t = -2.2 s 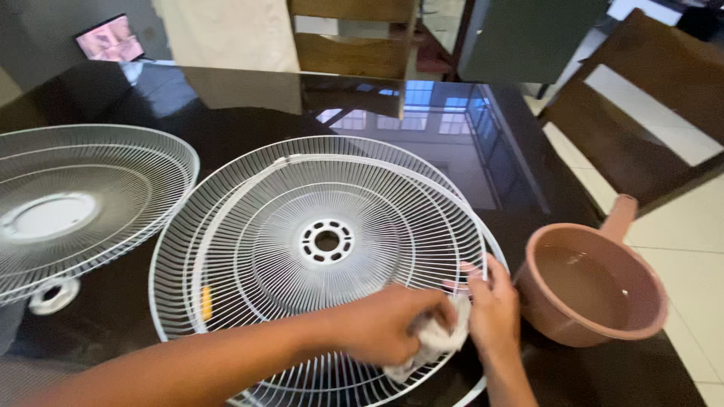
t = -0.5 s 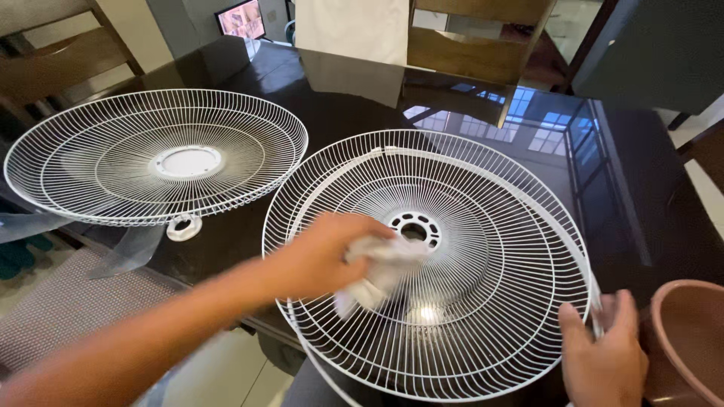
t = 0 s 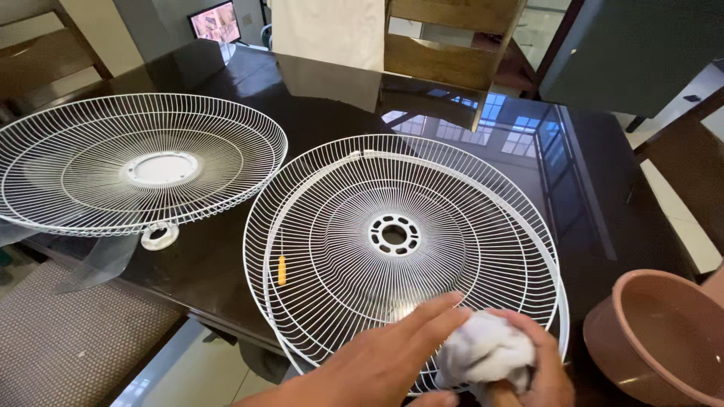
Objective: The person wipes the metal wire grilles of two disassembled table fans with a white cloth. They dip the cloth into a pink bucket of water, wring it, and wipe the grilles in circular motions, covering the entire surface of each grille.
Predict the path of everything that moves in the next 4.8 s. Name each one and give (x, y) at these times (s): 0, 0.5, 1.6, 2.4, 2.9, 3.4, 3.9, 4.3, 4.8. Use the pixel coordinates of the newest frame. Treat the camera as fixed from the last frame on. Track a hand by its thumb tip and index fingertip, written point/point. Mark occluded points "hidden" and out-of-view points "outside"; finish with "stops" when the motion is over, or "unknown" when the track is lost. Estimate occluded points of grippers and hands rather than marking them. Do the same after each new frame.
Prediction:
white wire fan grille with open hub: (396, 246) (399, 247) (454, 162) (413, 136) (405, 140) (428, 148) (436, 149) (446, 147) (409, 162)
white cloth: (484, 350) (552, 356) (539, 338) (442, 215) (429, 204) (457, 205) (463, 216) (456, 218) (405, 228)
white plastic fan rim ring: (416, 277) (416, 277) (416, 277) (416, 277) (416, 277) (428, 292) (420, 281) (359, 147) (195, 112)
yellow-handled screwdriver: (282, 268) (282, 268) (282, 268) (282, 268) (282, 268) (291, 265) (280, 235) (217, 182) (47, 172)
left hand: (434, 385)/(457, 319) (403, 397)/(407, 383) (323, 192)/(335, 188) (218, 229)/(237, 215) (206, 266)/(234, 254) (298, 278)/(289, 271) (288, 254)/(286, 241) (224, 194)/(213, 159) (74, 185)/(28, 143)
right hand: (493, 366)/(516, 317) (564, 346)/(606, 332) (566, 335)/(558, 305) (444, 210)/(448, 204) (419, 203)/(442, 173) (440, 204)/(469, 178) (449, 212)/(477, 191) (440, 219)/(469, 186) (396, 230)/(415, 189)

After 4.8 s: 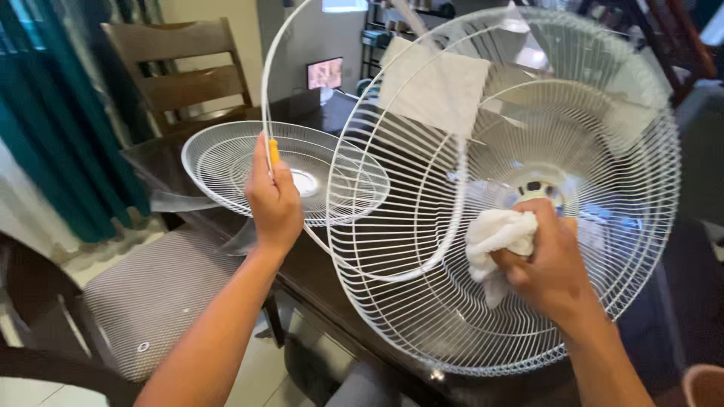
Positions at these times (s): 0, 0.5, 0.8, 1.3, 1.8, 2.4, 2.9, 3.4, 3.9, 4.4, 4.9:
white wire fan grille with open hub: (511, 192) (447, 208) (437, 217) (434, 220) (431, 222) (435, 229) (437, 234) (450, 245) (465, 278) (477, 304) (475, 277)
white cloth: (498, 243) (437, 237) (430, 243) (430, 242) (429, 243) (431, 245) (434, 248) (445, 251) (457, 272) (462, 291) (586, 284)
white plastic fan rim ring: (364, 130) (266, 171) (266, 175) (253, 170) (263, 165) stops
yellow-handled screwdriver: (274, 149) (179, 184) (186, 192) (197, 203) (207, 213) (229, 218) (246, 234) (325, 223) (434, 244) (446, 261) (522, 275)
left hand: (279, 162)/(263, 131) (186, 181)/(160, 171) (172, 193)/(170, 192) (189, 186)/(198, 193) (225, 199)/(214, 217) (226, 221)/(228, 242) (238, 250)/(250, 259) (323, 232)/(325, 229) (429, 253)/(431, 244) (437, 269)/(440, 260) (504, 286)/(509, 277)
right hand: (490, 243)/(511, 215) (429, 234)/(445, 215) (424, 239)/(437, 218) (423, 237)/(434, 218) (421, 238)/(433, 219) (424, 240)/(434, 223) (428, 246)/(438, 223) (443, 257)/(452, 233) (460, 279)/(468, 256) (463, 294)/(473, 271) (583, 284)/(617, 272)

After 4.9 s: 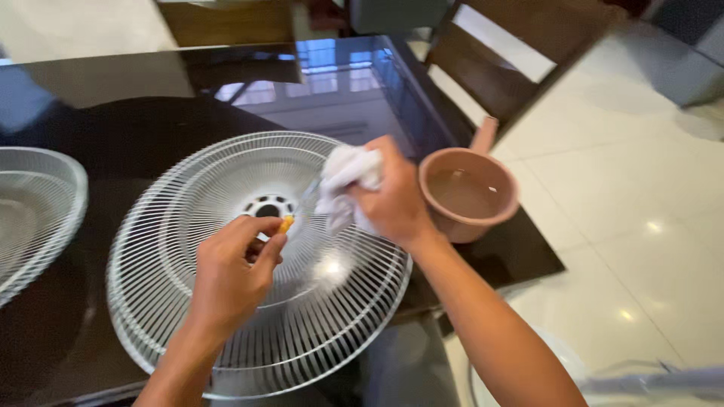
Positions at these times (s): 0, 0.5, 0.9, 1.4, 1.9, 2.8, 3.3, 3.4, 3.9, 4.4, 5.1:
white wire fan grille with open hub: (262, 243) (262, 243) (262, 243) (262, 243) (262, 243) (289, 230) (291, 234) (292, 234) (285, 234) (276, 231) (278, 233)
white cloth: (347, 183) (541, 204) (577, 234) (591, 247) (573, 246) (322, 248) (314, 200) (309, 208) (287, 199) (275, 208) (271, 224)
yellow-handled screwdriver: (291, 217) (448, 243) (485, 257) (490, 250) (490, 250) (489, 256) (489, 256) (489, 256) hidden hidden hidden
left hand: (283, 239)/(283, 224) (424, 259)/(432, 245) (454, 272)/(459, 263) (471, 265)/(471, 260) (472, 270)/(464, 263) (182, 282)/(157, 258) (200, 251)/(172, 224) (206, 251)/(177, 223) (207, 258)/(183, 218) stops
right hand: (345, 185)/(363, 156) (547, 192)/(576, 185) (588, 217)/(612, 213) (601, 232)/(619, 228) (582, 232)/(601, 223) (319, 265)/(320, 216) (313, 224)/(325, 179) (317, 228)/(324, 199) (293, 208)/(289, 182) (284, 218)/(267, 202) (276, 242)/(264, 233)

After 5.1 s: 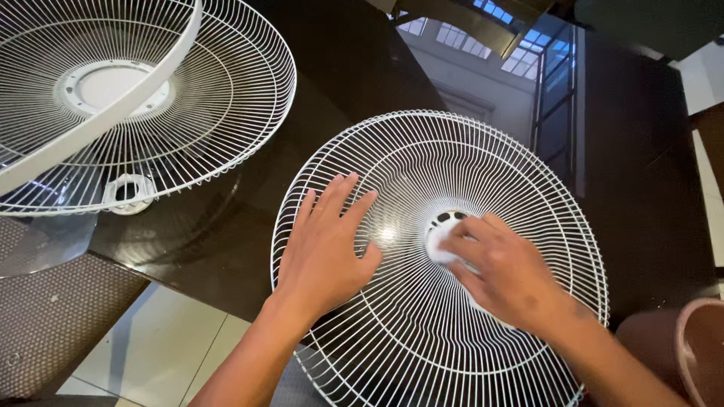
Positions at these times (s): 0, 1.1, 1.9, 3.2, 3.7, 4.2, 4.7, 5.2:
white cloth: (448, 246) (471, 290) (468, 267) (506, 242) (473, 226) (401, 193) (433, 212) (431, 212)
left hand: (373, 245)/(369, 191) (371, 246)/(368, 194) (371, 246)/(372, 196) (299, 254)/(286, 216) (363, 244)/(317, 180) (374, 255)/(338, 180) stops
right hand: (445, 272)/(433, 250) (469, 286)/(449, 261) (461, 288)/(444, 261) (507, 282)/(500, 256) (471, 230)/(486, 196) (403, 214)/(395, 190) (445, 230)/(423, 208) (438, 231)/(420, 211)

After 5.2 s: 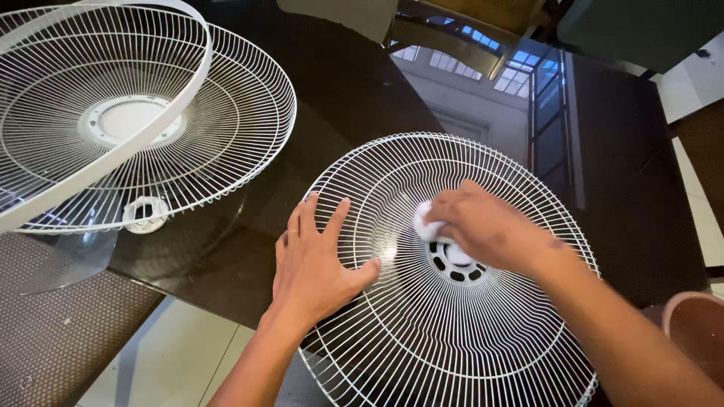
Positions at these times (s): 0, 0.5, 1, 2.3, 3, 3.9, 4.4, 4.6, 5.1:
white wire fan grille with open hub: (452, 271) (455, 272) (455, 270) (446, 259) (453, 254) (433, 277) (431, 272) (430, 275) (437, 277)
white cloth: (430, 224) (405, 215) (407, 201) (361, 186) (328, 168) (460, 198) (464, 201) (456, 190) (424, 185)
left hand: (375, 267)/(341, 200) (375, 266)/(345, 198) (375, 266)/(345, 198) (373, 263)/(326, 195) (376, 259)/(329, 196) (342, 247)/(325, 175) (346, 235)/(341, 166) (353, 231)/(355, 168) (369, 221)/(334, 163)
right hand: (437, 241)/(420, 223) (404, 227)/(400, 209) (409, 212)/(401, 197) (362, 188)/(355, 175) (328, 166)/(324, 158) (454, 195)/(454, 178) (454, 190)/(454, 173) (446, 176)/(450, 159) (418, 194)/(416, 177)

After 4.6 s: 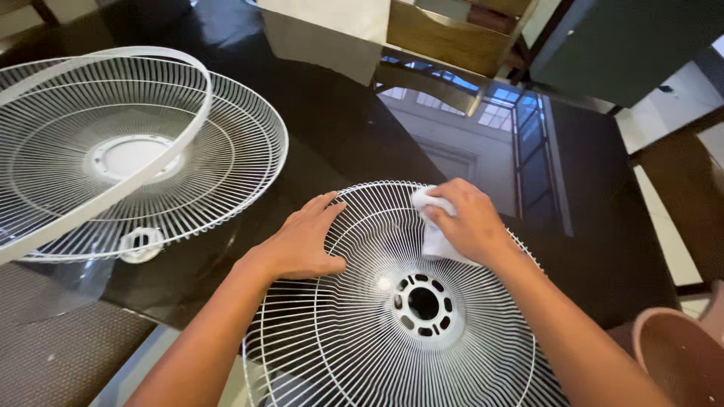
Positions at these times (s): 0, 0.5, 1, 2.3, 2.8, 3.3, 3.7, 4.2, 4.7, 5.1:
white wire fan grille with open hub: (413, 305) (419, 308) (422, 302) (425, 310) (427, 309) (430, 308) (427, 305) (429, 315) stops
white cloth: (436, 223) (405, 218) (394, 238) (363, 194) (399, 233) (399, 238) (364, 197) (386, 222) (425, 282) (394, 252)
left hand: (338, 263)/(341, 203) (353, 254)/(321, 198) (353, 253)/(321, 198) (360, 262)/(336, 202) (362, 261)/(335, 202) (365, 261)/(337, 204) (364, 262)/(328, 199) stops
right hand: (425, 210)/(429, 194) (400, 227)/(398, 211) (399, 250)/(387, 236) (361, 195)/(357, 187) (403, 245)/(391, 228) (402, 254)/(389, 233) (357, 194)/(355, 189) (381, 223)/(377, 211) (425, 299)/(413, 283) (394, 263)/(385, 251)

